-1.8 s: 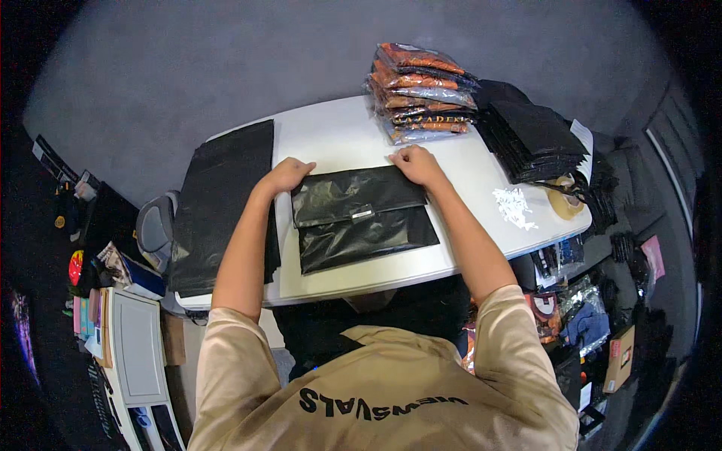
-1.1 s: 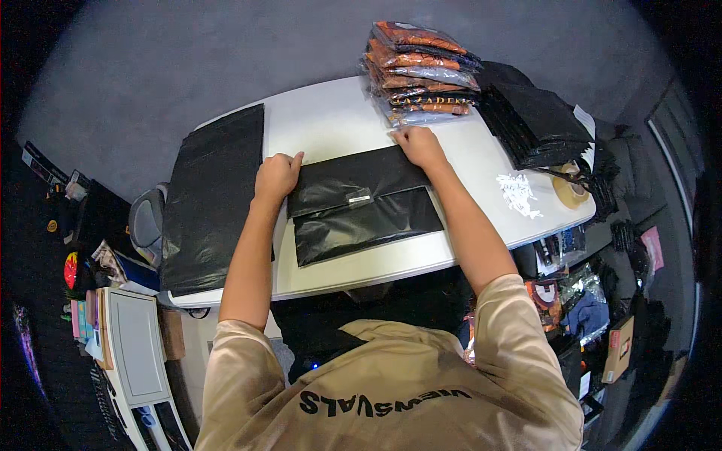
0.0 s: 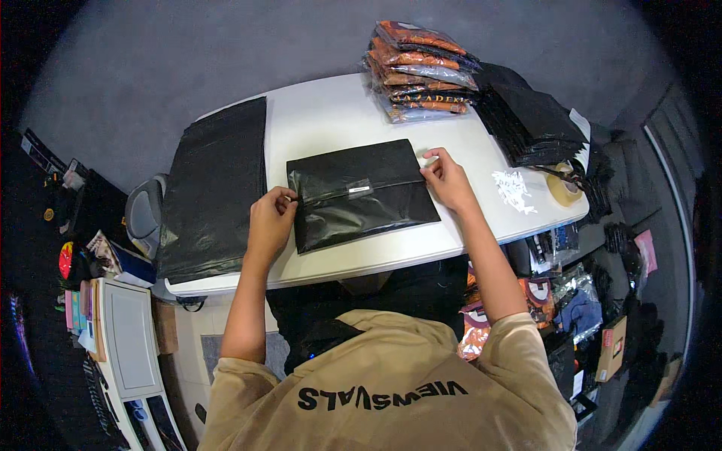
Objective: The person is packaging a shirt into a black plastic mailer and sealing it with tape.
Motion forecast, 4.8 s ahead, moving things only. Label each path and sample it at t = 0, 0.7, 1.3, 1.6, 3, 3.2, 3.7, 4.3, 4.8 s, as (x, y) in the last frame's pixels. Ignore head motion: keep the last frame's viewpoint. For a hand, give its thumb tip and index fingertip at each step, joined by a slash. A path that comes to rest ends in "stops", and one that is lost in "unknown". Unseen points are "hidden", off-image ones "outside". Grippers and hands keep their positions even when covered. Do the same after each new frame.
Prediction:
folded black mailer package: (361, 194) (356, 194) (343, 186) (311, 141) (362, 195) stops
left hand: (294, 205)/(292, 196) (289, 212)/(287, 218) (287, 180)/(289, 188) (311, 78)/(312, 92) (290, 162)/(284, 173) (285, 158)/(280, 173) (302, 161)/(291, 165) (345, 177)/(323, 150) (293, 177)/(281, 170)
right hand: (422, 172)/(426, 157) (413, 223)/(405, 195) (393, 192)/(395, 164) (379, 154)/(367, 144) (410, 145)/(421, 157) (413, 145)/(424, 156) (407, 161)/(417, 149) (381, 175)/(394, 149) (413, 173)/(423, 155)

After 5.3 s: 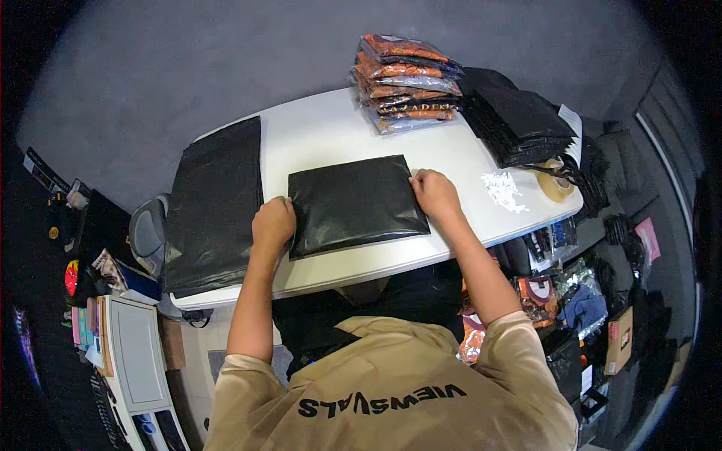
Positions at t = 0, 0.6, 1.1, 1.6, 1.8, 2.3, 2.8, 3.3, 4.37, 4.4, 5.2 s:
folded black mailer package: (355, 205) (358, 206) (397, 162) (518, 98) (528, 108) (517, 113) (528, 113) stops
left hand: (290, 198)/(284, 208) (298, 198)/(289, 212) (322, 158)/(309, 175) (480, 78)/(473, 90) (502, 85)/(496, 98) (496, 99)/(487, 109) (419, 155)/(412, 176) (325, 242)/(318, 215) (261, 269)/(249, 254) (261, 269)/(249, 255) (255, 263)/(249, 257)
right hand: (409, 179)/(418, 184) (413, 178)/(421, 187) (458, 142)/(460, 149) (555, 81)/(554, 87) (559, 93)/(560, 97) (549, 107)/(551, 103) (524, 145)/(524, 160) (333, 214)/(290, 229) (274, 251)/(267, 240) (274, 251)/(266, 240) (273, 257)/(266, 249)

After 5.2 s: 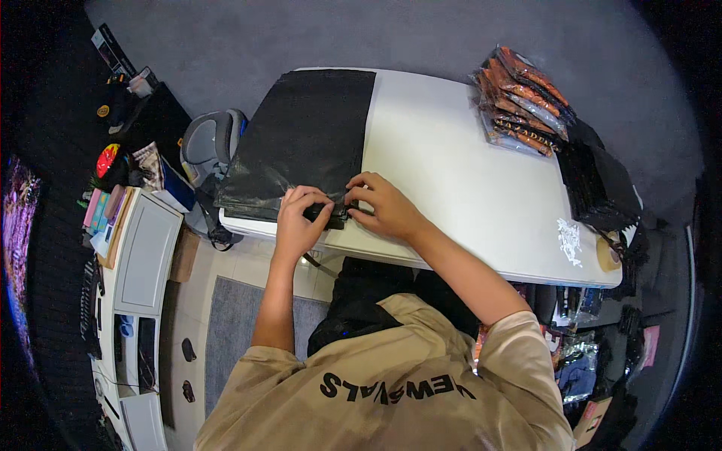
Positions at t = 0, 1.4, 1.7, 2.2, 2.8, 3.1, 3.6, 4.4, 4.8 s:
large black plastic mailer: (305, 141) (315, 139) (360, 157) (474, 184) (494, 194) (503, 197) (556, 190) stops
bagged orange shirt with maroon collar: (531, 74) (531, 74) (531, 74) (531, 74) (531, 74) (531, 74) (531, 74) (528, 78) (483, 158)
left hand: (331, 211)/(328, 203) (361, 177)/(357, 179) (439, 175)/(433, 172) (451, 205)/(464, 174) (459, 232)/(473, 193) (466, 233)/(476, 194) (505, 131)/(493, 141) (537, 70)/(540, 81) (476, 147)/(479, 136)
right hand: (353, 213)/(351, 202) (351, 226)/(359, 194) (419, 199)/(424, 193) (527, 175)/(541, 166) (474, 200)/(484, 173) unknown

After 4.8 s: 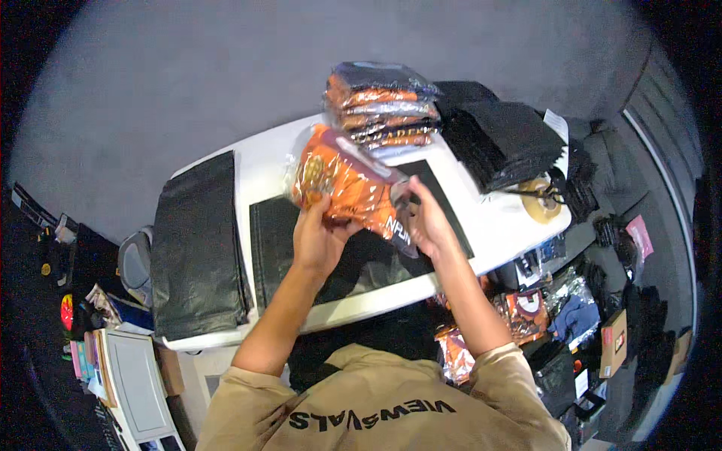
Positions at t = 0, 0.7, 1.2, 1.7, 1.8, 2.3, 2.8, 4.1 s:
large black plastic mailer: (361, 257) (361, 257) (361, 257) (361, 257) (361, 257) (361, 257) (361, 257) (354, 233)
bagged orange shirt with maroon collar: (355, 189) (333, 255) (335, 252) (333, 255) (334, 253) (330, 252) (247, 266) (204, 269)
left hand: (326, 196)/(331, 179) (338, 258)/(331, 225) (338, 252)/(326, 212) (282, 240)/(272, 245) (280, 247)/(268, 254) (274, 243)/(273, 247) (193, 277)/(195, 283) (263, 210)/(266, 207)
right hand: (411, 181)/(400, 186) (339, 244)/(343, 210) (342, 248)/(350, 211) (389, 232)/(401, 233) (385, 239)/(402, 246) (384, 235)/(394, 238) (289, 228)/(299, 230) (302, 233)/(289, 215)

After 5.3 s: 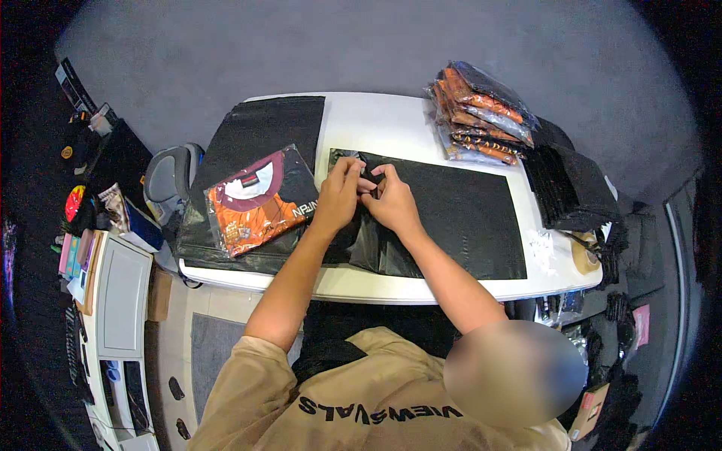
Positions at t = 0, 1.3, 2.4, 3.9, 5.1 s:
bagged orange shirt with maroon collar: (262, 201) (264, 162) (316, 207) (337, 199) (342, 206)
left hand: (355, 164)/(361, 164) (237, 129)/(245, 133) (287, 170)/(296, 173) (325, 167)/(331, 161) (339, 173)/(345, 169)
right hand: (363, 195)/(376, 175) (369, 190)/(379, 188) (368, 191)/(376, 189) (370, 202)/(379, 190) (356, 187)/(382, 192)

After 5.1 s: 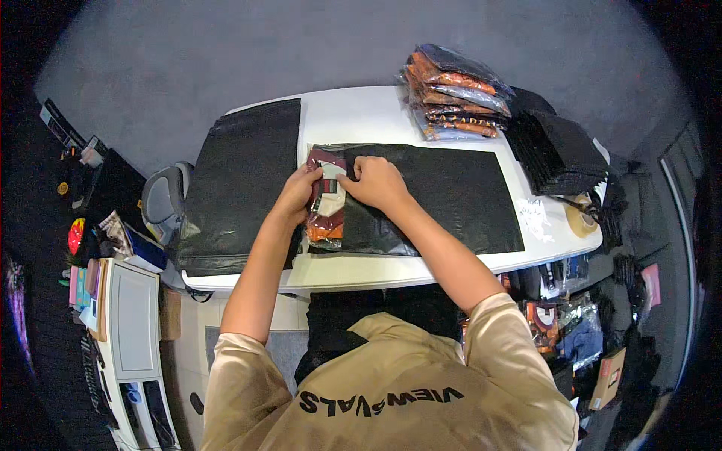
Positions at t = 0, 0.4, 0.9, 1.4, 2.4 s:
bagged orange shirt with maroon collar: (327, 198) (333, 199) (336, 199) (346, 200) (346, 194)
left hand: (321, 168)/(327, 163) (331, 170)/(337, 165) (339, 170)/(346, 168) (351, 167)/(359, 171) (370, 232)/(379, 247)
right hand: (338, 178)/(364, 180) (348, 172)/(356, 174) (346, 171)/(355, 173) (350, 170)/(360, 172) (363, 149)/(366, 143)

